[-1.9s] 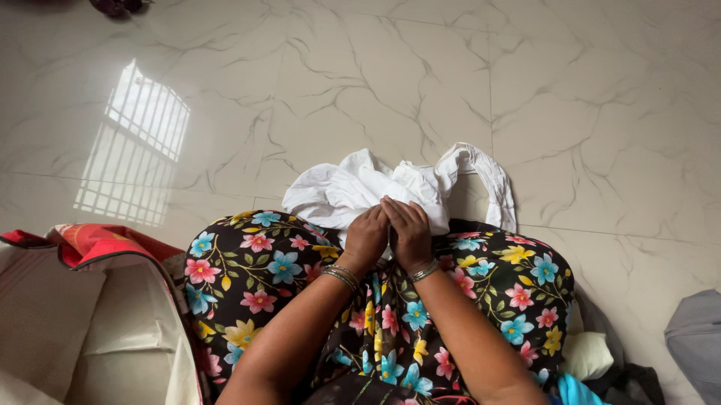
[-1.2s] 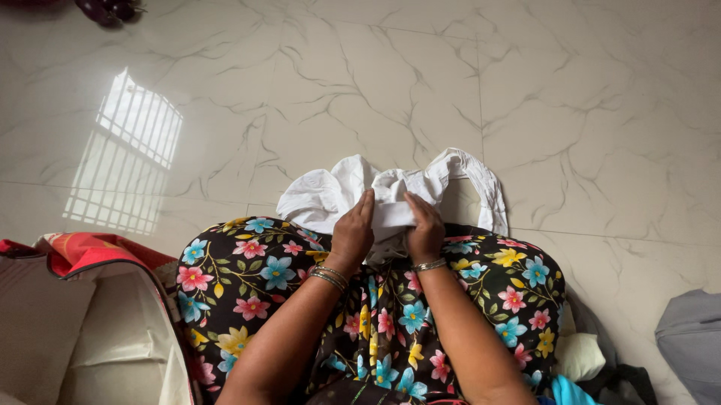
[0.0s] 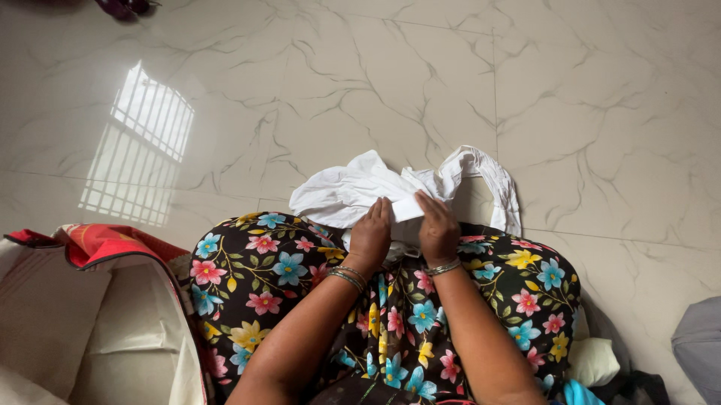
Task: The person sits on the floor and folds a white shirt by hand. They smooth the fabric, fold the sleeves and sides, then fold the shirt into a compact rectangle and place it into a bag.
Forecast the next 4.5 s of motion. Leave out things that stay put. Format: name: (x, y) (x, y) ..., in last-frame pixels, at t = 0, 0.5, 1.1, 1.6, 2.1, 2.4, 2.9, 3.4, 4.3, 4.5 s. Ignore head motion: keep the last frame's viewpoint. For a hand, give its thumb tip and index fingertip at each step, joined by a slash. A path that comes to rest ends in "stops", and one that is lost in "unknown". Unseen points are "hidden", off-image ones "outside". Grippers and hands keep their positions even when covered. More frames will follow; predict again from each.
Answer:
white long-sleeved shirt: (381, 189) (376, 185) (380, 182) (391, 196) (380, 201) (387, 190) (361, 199) (351, 198) (368, 84) (365, 97)
left hand: (381, 224)/(382, 198) (391, 221)/(391, 191) (392, 226)/(400, 190) (358, 210)/(378, 181) (317, 180)/(319, 166) (389, 220)/(375, 147) (332, 188)/(347, 157) (304, 225)/(304, 190) (297, 148)/(308, 145) (313, 198)/(314, 163)
right hand: (429, 208)/(418, 195) (415, 217)/(401, 208) (412, 215)/(407, 195) (435, 198)/(437, 180) (441, 200)/(451, 199) (420, 188)/(427, 190) (397, 245)/(411, 197) (400, 229)/(403, 190) (452, 146)/(451, 137) (424, 196)/(424, 186)

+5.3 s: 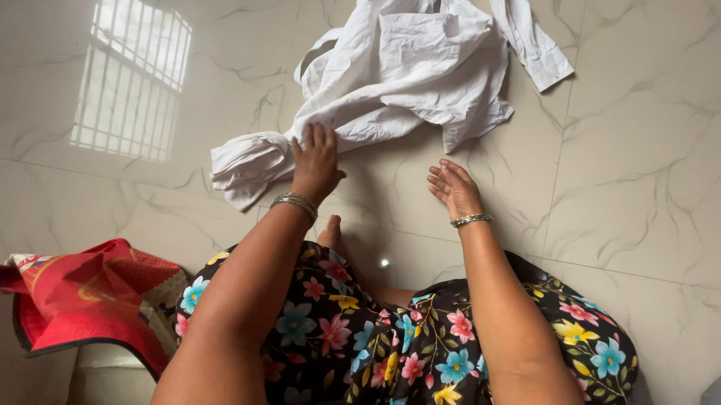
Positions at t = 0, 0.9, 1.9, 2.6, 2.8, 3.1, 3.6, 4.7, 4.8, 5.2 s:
white long-sleeved shirt: (406, 68) (463, 115) (393, 115) (418, 134) (415, 135) (421, 132) (413, 132) (410, 143) (409, 143) (413, 149)
left hand: (345, 176)/(328, 122) (325, 202)/(323, 193) (213, 138)/(204, 154) (355, 206)/(352, 205) (379, 250)/(360, 233) (405, 197)/(385, 168) (408, 186)/(394, 156) (432, 236)/(432, 223) (426, 239)/(429, 228) (415, 258)/(413, 254)
right hand: (444, 167)/(442, 161) (598, 201)/(591, 184) (413, 178)/(441, 157) (477, 216)/(479, 218) (467, 208)/(466, 209) (409, 205)/(422, 178) (412, 187)/(429, 162) (459, 182)/(465, 175) (476, 183)/(480, 181) (478, 233)/(478, 226)

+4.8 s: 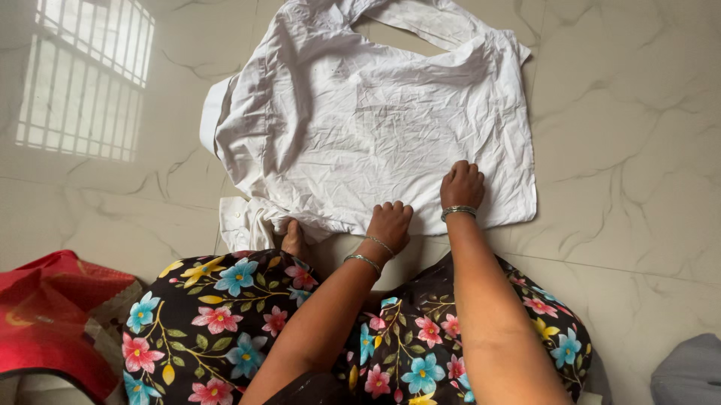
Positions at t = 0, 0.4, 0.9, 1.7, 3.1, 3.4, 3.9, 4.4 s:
white long-sleeved shirt: (381, 129) (386, 135) (390, 151) (386, 154) (383, 175) (381, 176) (386, 157) (384, 165)
left hand: (400, 229)/(403, 218) (389, 249)/(388, 245) (381, 170)/(360, 139) (384, 174)/(364, 141) (335, 130)/(342, 87) (356, 123)/(363, 107) (362, 77)/(343, 42) (353, 131)/(327, 99)
right hand: (450, 171)/(454, 169) (452, 221)/(452, 214) (402, 178)/(415, 152) (411, 166)/(432, 143) (472, 159)/(487, 135) (484, 152)/(483, 132) (503, 117)/(545, 100) (477, 148)/(508, 137)

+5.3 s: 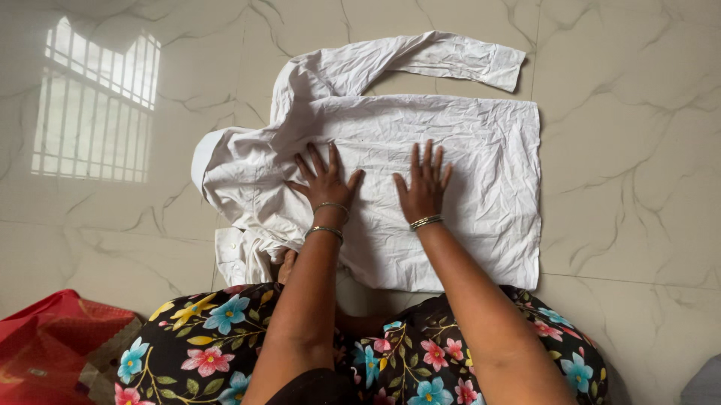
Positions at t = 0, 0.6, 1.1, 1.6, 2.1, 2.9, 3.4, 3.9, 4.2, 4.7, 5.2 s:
white long-sleeved shirt: (381, 180) (385, 168) (386, 172) (388, 168) (382, 162) (405, 159) (400, 162) (395, 169) (395, 152) (386, 158) (383, 164)
left hand: (364, 172)/(331, 143) (354, 153)/(321, 121) (380, 209)/(341, 179) (388, 220)/(355, 178) (378, 217)/(352, 161) (322, 246)/(316, 214) (293, 214)/(289, 212) (365, 210)/(372, 182) (338, 230)/(333, 203) (380, 261)/(366, 164) (315, 173)/(307, 167)
right hand: (395, 173)/(417, 143) (468, 159)/(492, 139) (402, 211)/(408, 191) (420, 223)/(440, 191) (429, 207)/(449, 171) (390, 258)/(390, 225) (382, 248)/(381, 237) (391, 236)/(386, 226) (388, 231)/(386, 212) (405, 214)/(407, 191) (455, 225)/(458, 207)

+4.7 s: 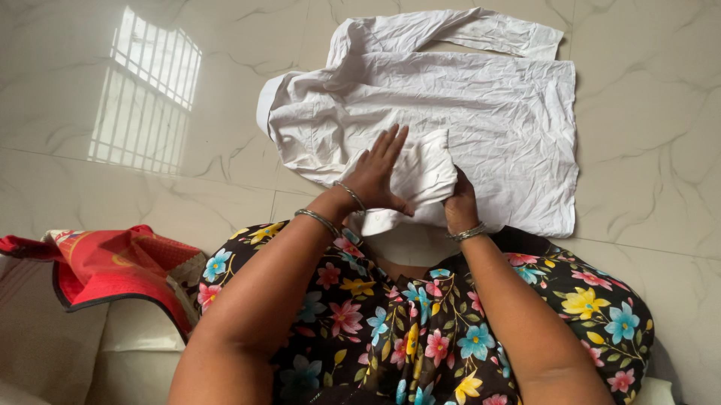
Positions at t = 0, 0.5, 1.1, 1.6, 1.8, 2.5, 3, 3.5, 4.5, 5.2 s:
white long-sleeved shirt: (422, 129) (420, 134) (423, 131) (423, 125) (426, 125) (423, 111) (418, 117) (418, 139) (415, 142) (403, 138)
left hand: (414, 215)/(407, 127) (360, 140)/(352, 137) (326, 120)/(318, 133) (337, 118)/(320, 109) (348, 152)/(306, 139) (312, 111)/(295, 100) (350, 181)/(354, 157) (331, 199)/(329, 179) (363, 178)/(365, 173) (377, 189)/(378, 169)
right hand: (435, 186)/(438, 166) (480, 201)/(484, 186) (505, 222)/(504, 207) (537, 165)/(542, 152) (537, 183)/(536, 161) (574, 150)/(579, 141) (481, 188)/(477, 173) (498, 214)/(496, 214) (483, 168)/(478, 160) (386, 92)/(396, 82)

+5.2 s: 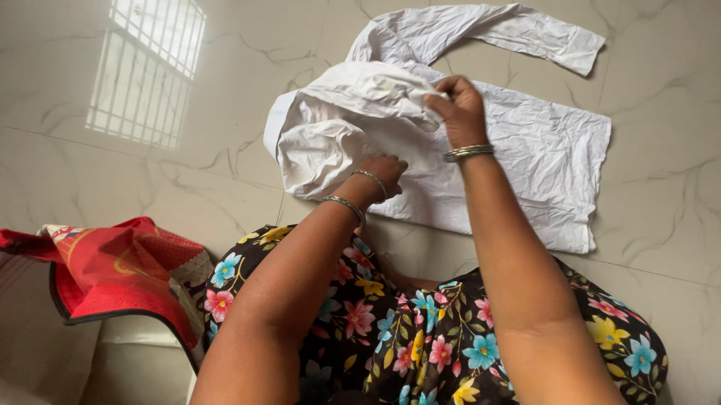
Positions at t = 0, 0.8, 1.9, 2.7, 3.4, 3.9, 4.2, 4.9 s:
white long-sleeved shirt: (434, 146) (453, 151) (448, 151) (440, 158) (431, 155) (430, 157) (439, 157) (440, 148)
left hand: (398, 194)/(400, 172) (380, 178)/(365, 152) (349, 196)/(346, 190) (396, 182)/(358, 161) (385, 154)/(360, 133) (406, 144)/(375, 120) (438, 140)/(410, 115) (424, 65)/(444, 46)
right hand: (425, 98)/(437, 88) (626, 221)/(620, 209) (582, 215)/(596, 196) (509, 202)/(550, 209) (509, 175)/(542, 167) (482, 161)/(509, 142) (492, 149)/(528, 132) (592, 124)/(593, 93)

